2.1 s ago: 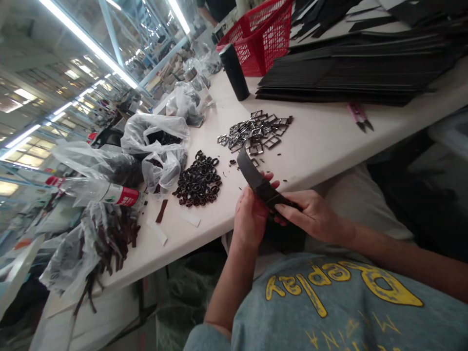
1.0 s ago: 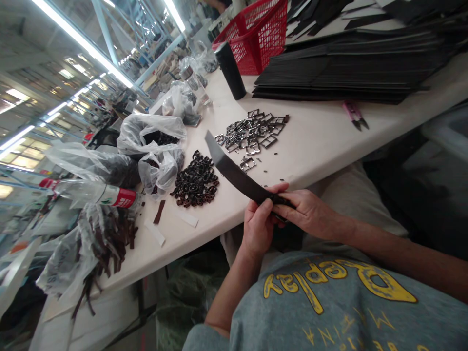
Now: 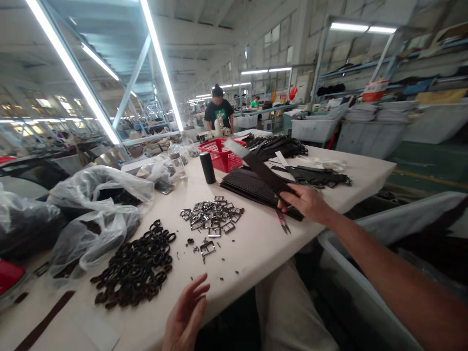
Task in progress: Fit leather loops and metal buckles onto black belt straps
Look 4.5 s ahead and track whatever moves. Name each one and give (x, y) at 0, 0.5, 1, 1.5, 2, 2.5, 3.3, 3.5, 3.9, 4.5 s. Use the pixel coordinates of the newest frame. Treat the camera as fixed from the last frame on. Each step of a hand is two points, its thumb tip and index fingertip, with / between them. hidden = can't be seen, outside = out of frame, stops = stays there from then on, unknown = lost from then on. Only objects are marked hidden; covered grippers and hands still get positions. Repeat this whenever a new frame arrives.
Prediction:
black belt strap with buckle: (263, 173) (293, 173) (285, 173) hidden hidden hidden hidden hidden hidden hidden
stack of black belt straps: (257, 190) (257, 190) (257, 190) (257, 190) (257, 190) (252, 189) (250, 197) (244, 204) (250, 211) (252, 214)
left hand: (202, 296)/(202, 278) (196, 290)/(198, 280) (198, 292)/(200, 282) (200, 295)/(205, 288) (201, 294)/(207, 289) (204, 297)/(211, 290) (207, 299)/(214, 291) stops
right hand: (276, 193)/(278, 200) (286, 181)/(288, 177) (281, 177)/(284, 178) (265, 204)/(265, 203) (263, 200)/(266, 201) (267, 206)/(265, 197) (276, 211)/(276, 205) (273, 220)/(273, 213) (267, 207)/(271, 208) (271, 204)/(272, 208)

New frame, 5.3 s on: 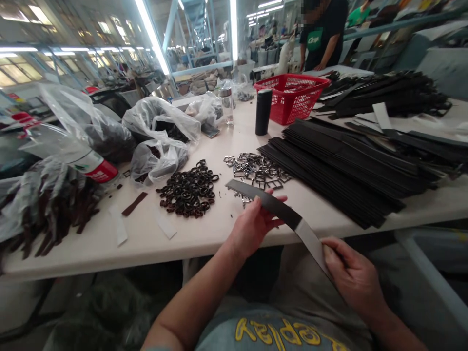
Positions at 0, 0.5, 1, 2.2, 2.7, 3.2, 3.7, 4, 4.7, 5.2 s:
black belt strap: (291, 218) (310, 243) (276, 261) (282, 252) (305, 238) (305, 238) (304, 230) (287, 223) (291, 244) (289, 243)
small dark leather loop: hidden hidden hidden hidden hidden hidden (234, 185) (262, 210) (271, 234) (279, 238)
left hand: (261, 197)/(274, 195) (257, 216)/(254, 222) (254, 247)/(267, 254) (273, 262)/(275, 261) (225, 190)/(227, 193) (213, 187)/(212, 188) (233, 185)/(230, 189) (262, 211)/(255, 216) (273, 224)/(275, 226) (276, 230)/(290, 226)
right hand: (327, 248)/(320, 247) (377, 278)/(366, 268) (279, 269)/(272, 251) (281, 251)/(280, 253) (301, 239)/(301, 238) (301, 241)/(302, 238) (300, 231)/(301, 229) (287, 226)/(288, 226) (288, 249)/(287, 248) (285, 248)/(283, 234)

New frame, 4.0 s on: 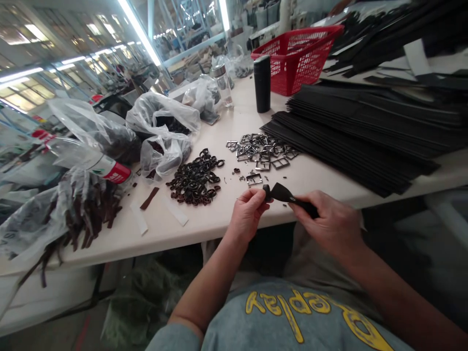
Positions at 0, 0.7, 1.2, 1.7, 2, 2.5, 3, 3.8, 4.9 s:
black belt strap: (294, 200) (298, 220) (296, 220) (309, 230) (318, 221) (312, 220) (311, 222) (301, 238) (300, 243)
small dark leather loop: (266, 190) (277, 213) (286, 215) hidden hidden hidden hidden hidden hidden
metal buckle: (254, 179) (254, 179) (254, 179) (254, 179) (254, 179) (257, 187) (262, 209) (268, 235) (273, 229)
left hand: (265, 190)/(260, 196) (277, 202)/(281, 204) (282, 208)/(297, 203) (286, 213)/(304, 206) (279, 204)/(280, 197) (266, 208)/(257, 192) (260, 217)/(257, 217) (287, 224)/(277, 223) (288, 210)/(290, 225)
right hand: (294, 202)/(296, 203) (296, 225)/(296, 225) (293, 224)/(291, 211) (300, 230)/(303, 236) (313, 218)/(311, 230) (308, 221)/(305, 227) (306, 218)/(303, 225) (291, 234)/(290, 240) (294, 239)/(288, 243)

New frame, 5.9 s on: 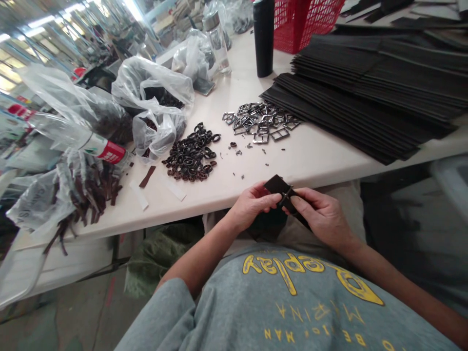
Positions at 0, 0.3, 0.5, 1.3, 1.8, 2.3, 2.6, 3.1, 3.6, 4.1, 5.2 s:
black belt strap: (294, 207) (292, 210) (293, 210) (287, 206) (292, 218) (288, 216) (290, 221) (291, 213) (277, 212) (283, 227) (280, 146)
metal buckle: (286, 196) (286, 193) (281, 193) (270, 191) (276, 190) (275, 197) hidden hidden hidden hidden (282, 183)
left hand: (283, 196)/(282, 188) (284, 198)/(282, 192) (282, 198)/(278, 192) (275, 193)/(269, 194) (278, 194)/(276, 193) (272, 189)/(272, 179) (277, 193)/(284, 184) (279, 203)/(279, 173) (259, 215)/(263, 209) (280, 229)/(283, 228) (289, 193)/(287, 203)
right hand: (290, 198)/(283, 200) (287, 200)/(281, 198) (280, 207)/(275, 207) (275, 209)/(277, 217) (276, 205)/(278, 212) (277, 203)/(281, 215) (278, 200)/(283, 212) (285, 205)/(283, 205) (275, 219)/(286, 225) (291, 202)/(298, 216) (282, 183)/(268, 183)

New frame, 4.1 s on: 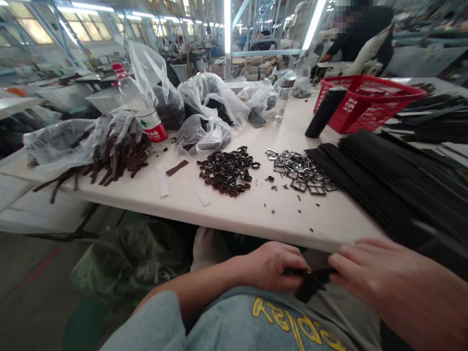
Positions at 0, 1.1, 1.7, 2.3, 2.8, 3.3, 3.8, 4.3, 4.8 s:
black belt strap: (314, 283) (327, 203) (345, 206) (331, 204) (341, 207) (333, 205) (333, 200) (327, 202) (323, 204)
small dark leather loop: hidden (323, 217) (344, 217) (330, 217) (343, 219) (334, 219) (333, 208) (327, 212) (323, 215)
metal buckle: hidden (318, 238) (331, 249) (322, 249) hidden hidden hidden hidden hidden
small dark leather loop: hidden hidden hidden hidden hidden (259, 163) (316, 209) (325, 225) (320, 229)
left hand: (307, 283)/(306, 283) (326, 251)/(316, 258) (311, 236)/(304, 234) (338, 231)/(322, 240) (259, 170)/(258, 170) (255, 166)/(257, 167) (315, 212)/(300, 212) (327, 225)/(315, 222) (327, 227)/(321, 222)
right hand: (342, 262)/(341, 279) (322, 238)/(300, 229) (342, 236)/(317, 236) (327, 239)/(312, 242) (341, 242)/(323, 242) (336, 244)/(316, 245) (332, 229)/(318, 236) (325, 232)/(312, 235) (320, 237)/(310, 242)

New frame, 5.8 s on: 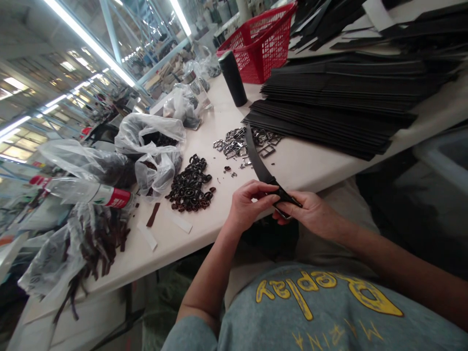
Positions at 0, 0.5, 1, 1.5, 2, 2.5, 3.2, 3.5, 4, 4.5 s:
black belt strap: (263, 173) (265, 167) (266, 165) (266, 168) (266, 164) (263, 173) (260, 185) (257, 187) (244, 184) (251, 186)
small dark leather loop: (271, 179) (271, 177) (273, 176) (270, 177) (273, 176) (269, 179) (271, 193) (269, 196) (271, 194) (273, 201)
left hand: (280, 198)/(277, 191) (274, 196)/(276, 188) (272, 199)/(272, 191) (280, 204)/(282, 194) (281, 204)/(288, 202) unknown

